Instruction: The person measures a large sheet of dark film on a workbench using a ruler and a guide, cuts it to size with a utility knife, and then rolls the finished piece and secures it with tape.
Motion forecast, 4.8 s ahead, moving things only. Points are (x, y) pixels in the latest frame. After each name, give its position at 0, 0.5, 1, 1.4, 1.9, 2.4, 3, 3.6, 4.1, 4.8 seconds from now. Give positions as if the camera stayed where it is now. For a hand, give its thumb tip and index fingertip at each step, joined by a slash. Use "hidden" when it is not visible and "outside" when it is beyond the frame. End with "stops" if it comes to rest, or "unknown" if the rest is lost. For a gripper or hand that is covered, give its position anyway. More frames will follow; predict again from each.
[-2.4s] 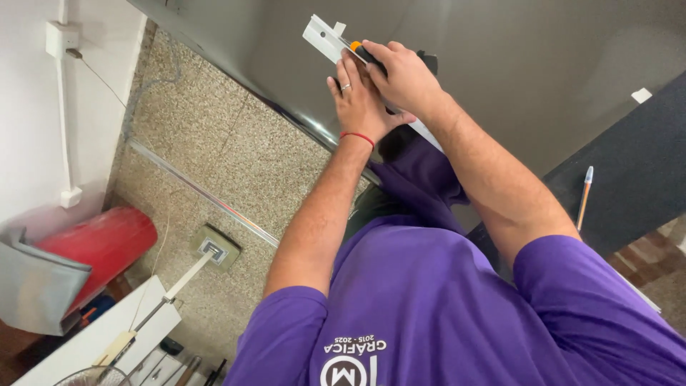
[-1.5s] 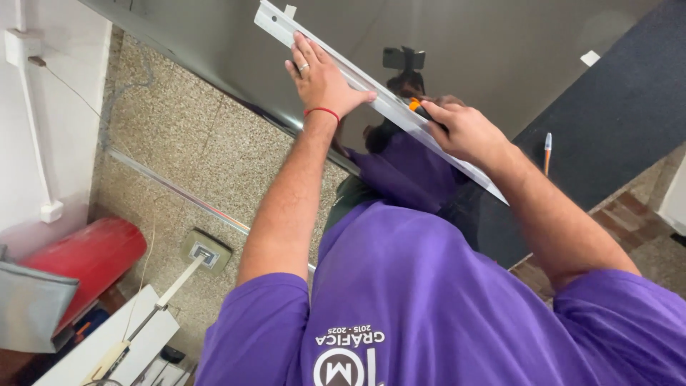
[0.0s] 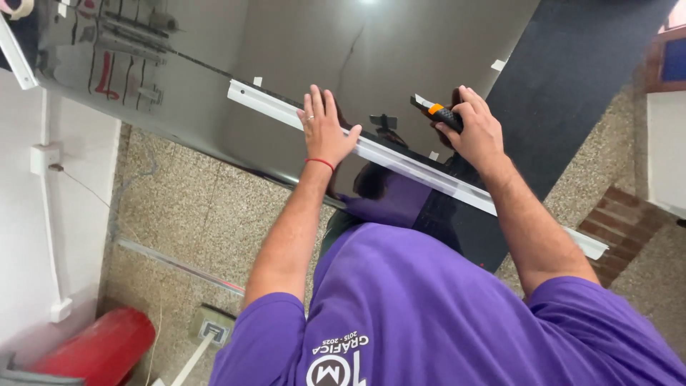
orange and black utility knife: (442, 115) (553, 89) (553, 95) stops
long aluminium cutting ruler: (413, 168) (413, 168) (413, 168) (413, 168) (413, 168) (405, 169) (441, 192) (506, 95) outside outside
dark film sheet with tape tabs: (322, 48) (320, 27) (323, 14) (322, 1) outside outside outside stops
left hand: (357, 130)/(324, 91) (398, 130)/(379, 93) (412, 127)/(399, 87) (420, 118)/(407, 79) (428, 87)/(412, 44) (427, 81)/(414, 35) (427, 66)/(410, 41) (417, 33)/(418, 22) (426, 61)/(420, 23) (422, 81)/(414, 38)
right hand: (438, 126)/(456, 112) (533, 102)/(562, 92) (532, 114)/(566, 96) (521, 121)/(550, 104) (514, 139)/(536, 121) (517, 213)/(529, 215) (590, 204)/(593, 228) unknown

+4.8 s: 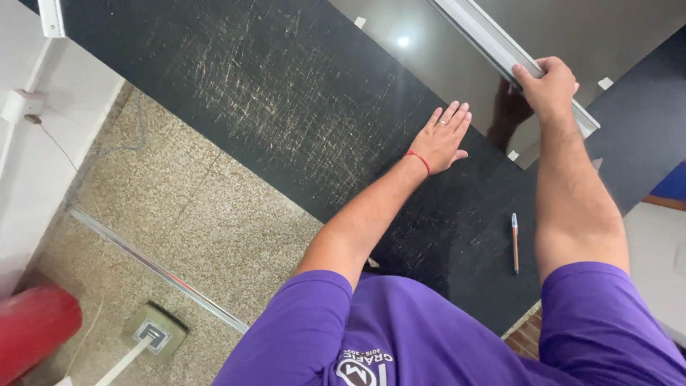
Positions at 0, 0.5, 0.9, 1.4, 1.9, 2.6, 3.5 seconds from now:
long aluminium cutting ruler: (477, 27) (463, 119) stops
glossy dark film strip: (262, 130) (262, 130) (262, 130) (262, 130) (262, 130) (262, 130) (264, 101)
left hand: (466, 154)/(469, 115) (330, 266)/(329, 245) (297, 291)/(285, 276) (255, 254)/(256, 244) (234, 192)/(231, 185) (248, 196)/(246, 189) (244, 193)/(236, 181)
right hand: (517, 64)/(533, 67) (430, 210)/(439, 193) (370, 249)/(370, 230) (274, 238)/(269, 227) (266, 173)/(270, 162) (272, 170)/(281, 156) (261, 156)/(256, 150)

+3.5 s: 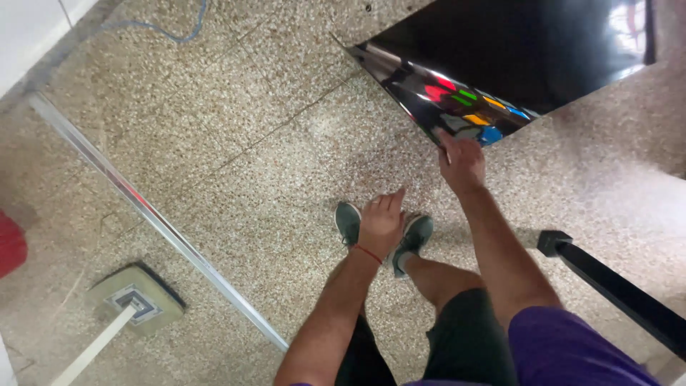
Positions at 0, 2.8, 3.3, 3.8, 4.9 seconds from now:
glossy dark film strip: (514, 59) hidden hidden hidden outside

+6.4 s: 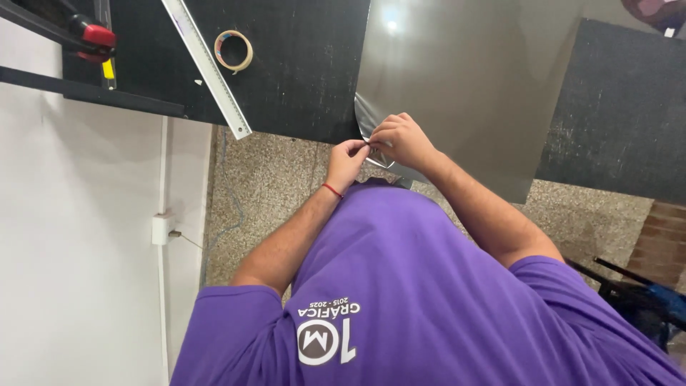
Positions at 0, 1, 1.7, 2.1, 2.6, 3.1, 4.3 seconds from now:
glossy dark film strip: (461, 80) (470, 70) (507, 91) (488, 82) (469, 76) (447, 71) (471, 79)
small masking tape piece: (367, 142) (415, 98) (477, 163) (371, 151) (268, 139) hidden (203, 74)
left hand: (369, 145)/(368, 140) (360, 170)/(352, 168) (482, 166)/(491, 164) (406, 148)/(412, 133) (269, 141)/(264, 131) (191, 95)/(180, 62) (370, 132)/(369, 127)
right hand: (371, 145)/(372, 142) (424, 102)/(423, 97) (475, 162)/(468, 164) (465, 157)/(478, 131) (455, 156)/(469, 130) (419, 160)/(437, 133) (433, 153)/(449, 127)

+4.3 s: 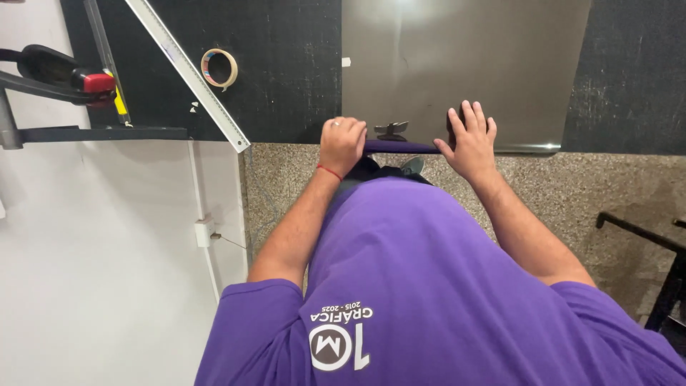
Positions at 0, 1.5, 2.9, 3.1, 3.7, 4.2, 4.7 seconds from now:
glossy dark film strip: (461, 59) (466, 8) (466, 28) (466, 30) (463, 5) outside outside
left hand: (366, 130)/(364, 125) (348, 69)/(345, 72) (345, 67)/(345, 75) (342, 67)/(342, 72) (350, 64)/(347, 72) (337, 57)/(327, 54) (311, 69)/(316, 58)
right hand: (436, 141)/(451, 111) (441, 149)/(447, 115) (442, 148)/(450, 116) (441, 146)/(450, 115) (438, 148)/(448, 116) (443, 144)/(458, 114) (446, 147)/(463, 118)

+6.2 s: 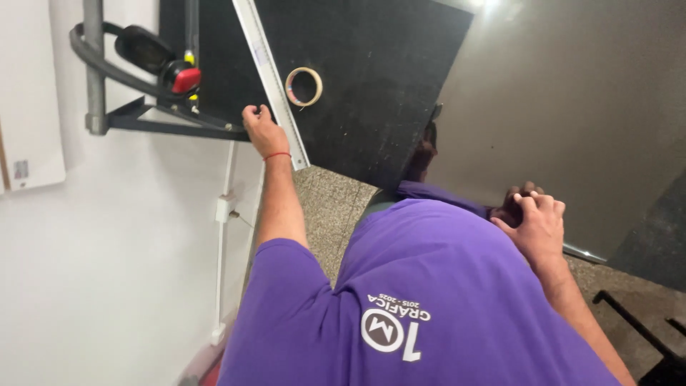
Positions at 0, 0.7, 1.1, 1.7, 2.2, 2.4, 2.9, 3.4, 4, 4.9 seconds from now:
glossy dark film strip: (557, 113) (561, 91) (551, 90) (545, 92) (546, 95) (542, 96) (539, 102) (539, 99) (533, 106) (522, 108)
left hand: (262, 106)/(260, 108) outside outside outside outside outside outside outside outside (248, 110)/(247, 114)
right hand: (493, 221)/(515, 197) (491, 207)/(518, 198) (489, 204)/(522, 190) (490, 204)/(521, 188) (491, 204)/(521, 187) (490, 203)/(521, 188) (491, 203)/(522, 187) (491, 203)/(522, 187) (493, 202)/(523, 186) (499, 197)/(533, 179)

